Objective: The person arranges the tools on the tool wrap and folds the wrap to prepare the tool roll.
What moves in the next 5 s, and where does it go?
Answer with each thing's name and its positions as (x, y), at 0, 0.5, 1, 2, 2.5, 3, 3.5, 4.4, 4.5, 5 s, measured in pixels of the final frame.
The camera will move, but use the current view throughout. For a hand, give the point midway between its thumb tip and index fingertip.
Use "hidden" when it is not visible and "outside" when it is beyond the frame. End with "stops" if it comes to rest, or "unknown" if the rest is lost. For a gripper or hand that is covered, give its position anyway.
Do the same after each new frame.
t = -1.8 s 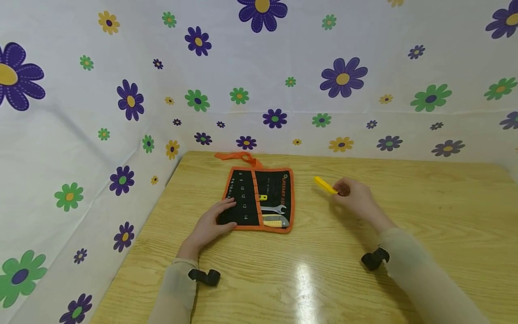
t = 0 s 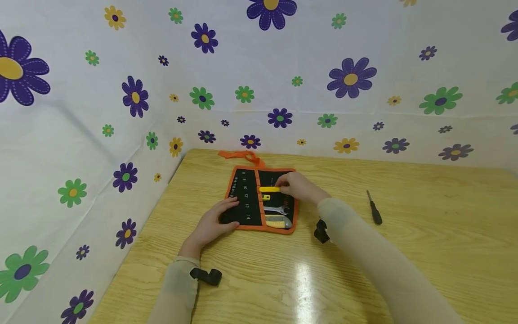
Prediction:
yellow-handled screwdriver: (274, 189) (273, 188) (269, 189) (271, 189) (268, 189) stops
right hand: (278, 188) (276, 186) (270, 188) (291, 190) (288, 188) (278, 188) (274, 189) (275, 191) (276, 191) (317, 193)

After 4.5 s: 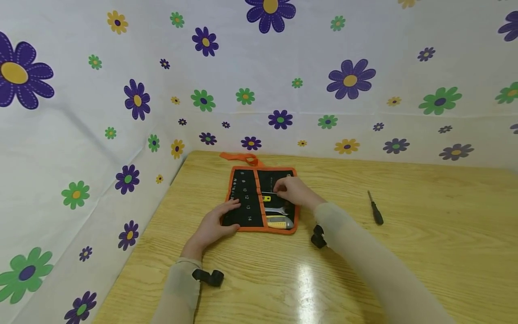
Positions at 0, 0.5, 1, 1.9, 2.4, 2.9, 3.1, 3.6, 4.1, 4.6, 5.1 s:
black-handled screwdriver: (376, 209) (376, 209) (376, 209) (341, 207) (292, 189) (277, 181) (276, 182) (272, 183) (266, 183) (261, 183) hidden
right hand: (277, 192) (318, 194) (365, 192) (339, 187) (306, 186) (286, 180) (285, 178) (282, 180) (274, 181) (265, 181) unknown

